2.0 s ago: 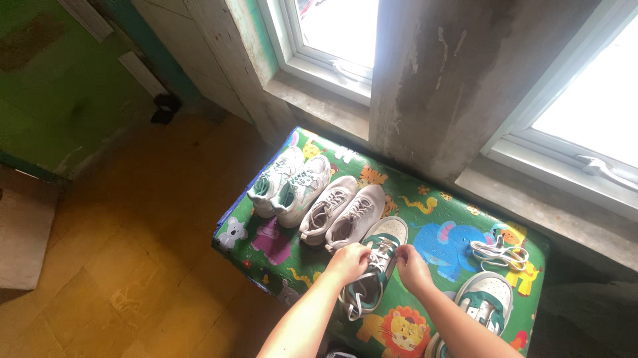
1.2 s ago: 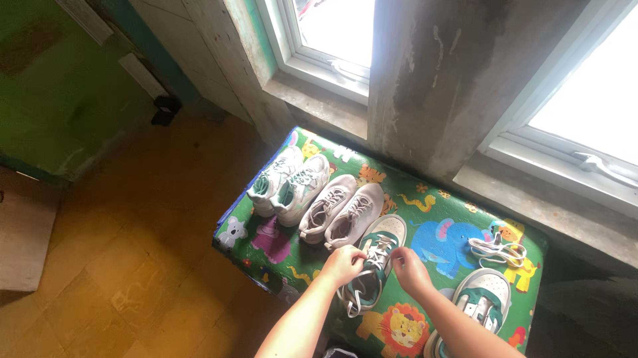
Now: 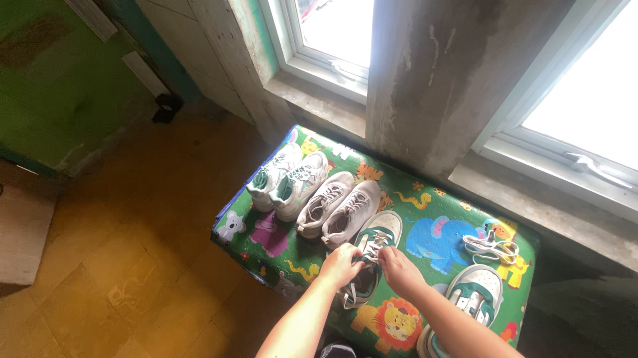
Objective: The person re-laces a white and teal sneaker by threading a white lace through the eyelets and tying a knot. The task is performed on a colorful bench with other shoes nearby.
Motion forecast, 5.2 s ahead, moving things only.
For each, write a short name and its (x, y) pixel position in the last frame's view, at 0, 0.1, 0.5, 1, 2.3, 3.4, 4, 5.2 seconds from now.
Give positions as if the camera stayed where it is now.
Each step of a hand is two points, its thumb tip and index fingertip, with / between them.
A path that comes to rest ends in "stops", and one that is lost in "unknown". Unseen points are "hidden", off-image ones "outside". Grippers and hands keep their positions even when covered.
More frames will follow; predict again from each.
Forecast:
white shoelace: (372, 254) (372, 253) (372, 254) (371, 253) (371, 252) (369, 253) (365, 259) (350, 270)
left hand: (363, 264)/(360, 256) (362, 263)/(359, 255) (363, 263)/(360, 255) (360, 266)/(358, 257) (360, 253)/(356, 254) (354, 257)/(349, 251) (353, 267)/(352, 261) (321, 255)/(322, 261)
right hand: (380, 260)/(381, 255) (382, 261)/(383, 251) (381, 260)/(384, 253) (387, 262)/(391, 255) (389, 264)/(387, 251) (388, 267)/(386, 250) (374, 261)/(376, 257) (392, 266)/(385, 246)

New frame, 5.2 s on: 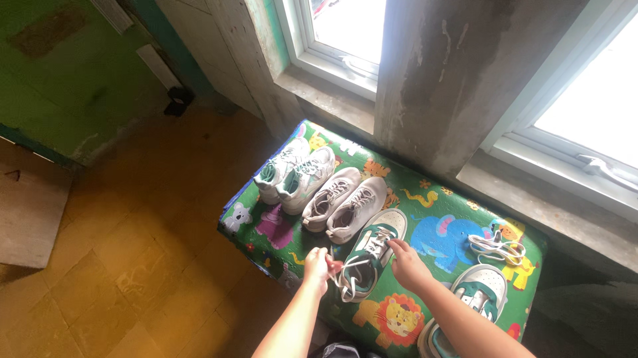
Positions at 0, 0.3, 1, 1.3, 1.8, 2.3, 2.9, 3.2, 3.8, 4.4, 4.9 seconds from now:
white and teal sneaker: (373, 254) (373, 253) (375, 254) (375, 253) (373, 251) (375, 252) (379, 251) (379, 247) (379, 247) (387, 251) (387, 245)
white shoelace: (354, 265) (355, 266) (369, 261) (373, 262) (372, 252) (373, 250) (377, 248) (357, 262) (373, 264) (387, 262) (381, 257)
left hand: (326, 248)/(327, 254) (343, 252)/(341, 260) (361, 273)/(359, 273) (363, 266)/(357, 262) (370, 270)/(367, 269) (362, 260)/(362, 242) (361, 249)/(365, 244) (349, 243)/(342, 249) (355, 262)/(350, 265) (380, 255)/(384, 258) (369, 268)/(371, 264)
right hand: (396, 262)/(390, 242) (396, 262)/(390, 242) (410, 251)/(405, 237) (411, 252)/(406, 238) (419, 252)/(416, 238) (413, 254)/(412, 243) (435, 271)/(435, 257) (444, 267)/(441, 253) (414, 270)/(406, 256) (389, 270)/(382, 252) (387, 271)/(378, 256)

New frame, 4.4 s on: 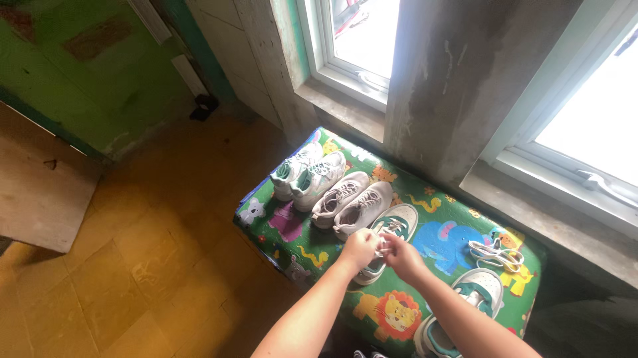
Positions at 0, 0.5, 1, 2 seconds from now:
white shoelace: (382, 244) (377, 241) (377, 234) (384, 218)
left hand: (376, 237)/(380, 240) (366, 250)/(368, 247) (366, 248)/(365, 250) (345, 225)/(347, 222)
right hand: (384, 252)/(379, 237) (382, 255)/(375, 242) (381, 253)/(381, 244) (355, 260)/(369, 249)

